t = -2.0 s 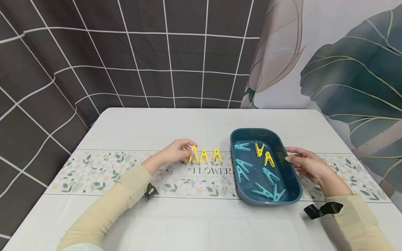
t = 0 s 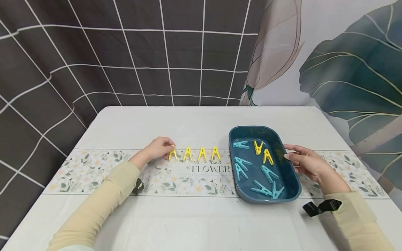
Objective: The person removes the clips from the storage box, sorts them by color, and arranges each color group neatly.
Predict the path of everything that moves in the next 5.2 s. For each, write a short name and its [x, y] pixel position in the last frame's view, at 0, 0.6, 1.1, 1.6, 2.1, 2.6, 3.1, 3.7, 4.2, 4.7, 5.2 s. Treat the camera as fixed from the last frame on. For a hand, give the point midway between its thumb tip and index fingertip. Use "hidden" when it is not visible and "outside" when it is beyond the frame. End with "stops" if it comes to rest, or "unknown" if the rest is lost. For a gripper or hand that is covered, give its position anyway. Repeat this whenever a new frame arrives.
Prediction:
teal clothespin: [269, 173] [269, 173] [269, 173] [269, 173] [269, 173] [269, 173] [269, 173] [269, 173] [271, 176] [274, 175] [277, 168]
left hand: [177, 148] [175, 142] [190, 138] [211, 144] [242, 156] [264, 165] [276, 169] [274, 175] [273, 174] [278, 178] [280, 169]

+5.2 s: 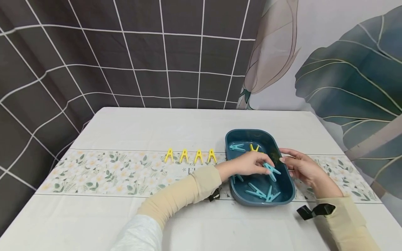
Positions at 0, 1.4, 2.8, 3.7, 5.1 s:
teal clothespin: [271, 171] [232, 152] [212, 176] stops
left hand: [275, 171] [238, 151] [218, 175] [220, 167] [269, 199]

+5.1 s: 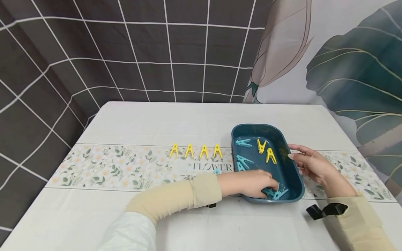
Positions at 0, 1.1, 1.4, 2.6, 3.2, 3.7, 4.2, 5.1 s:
teal clothespin: [268, 191] [270, 192] [274, 189] [258, 174] [233, 165] [214, 169] [203, 175] [199, 178]
left hand: [275, 197] [278, 193] [283, 194] [263, 166] [240, 158] [221, 160] [210, 167] [204, 172]

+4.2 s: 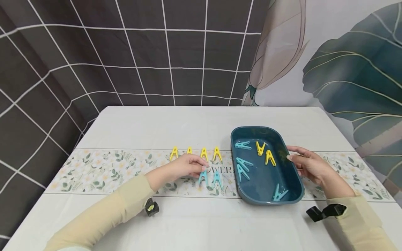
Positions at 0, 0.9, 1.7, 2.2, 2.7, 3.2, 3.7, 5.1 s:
left hand: [210, 169] [204, 174] [221, 165] [253, 173] [271, 187] [282, 198] [285, 202] [280, 198]

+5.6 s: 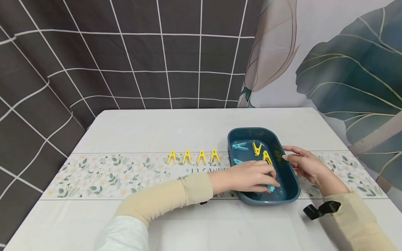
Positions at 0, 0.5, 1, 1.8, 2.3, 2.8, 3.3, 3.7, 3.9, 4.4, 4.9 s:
teal clothespin: [271, 188] [256, 174] [236, 165] [197, 163] [184, 174] [182, 181] [182, 184] [182, 184] [182, 184] hidden hidden
left hand: [278, 191] [264, 176] [241, 166] [201, 162] [187, 171] [187, 177] [188, 172] [206, 161] [218, 159] [244, 165] [250, 174]

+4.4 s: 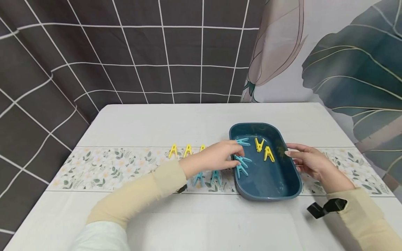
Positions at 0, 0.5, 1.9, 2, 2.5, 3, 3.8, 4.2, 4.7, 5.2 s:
teal clothespin: [241, 170] [241, 170] [242, 175] [242, 175] [245, 172] [253, 167] [249, 153] [244, 148] [229, 148] [208, 151]
left hand: [245, 161] [251, 170] [248, 175] [247, 175] [250, 170] [262, 167] [255, 152] [245, 145] [234, 142] [213, 145]

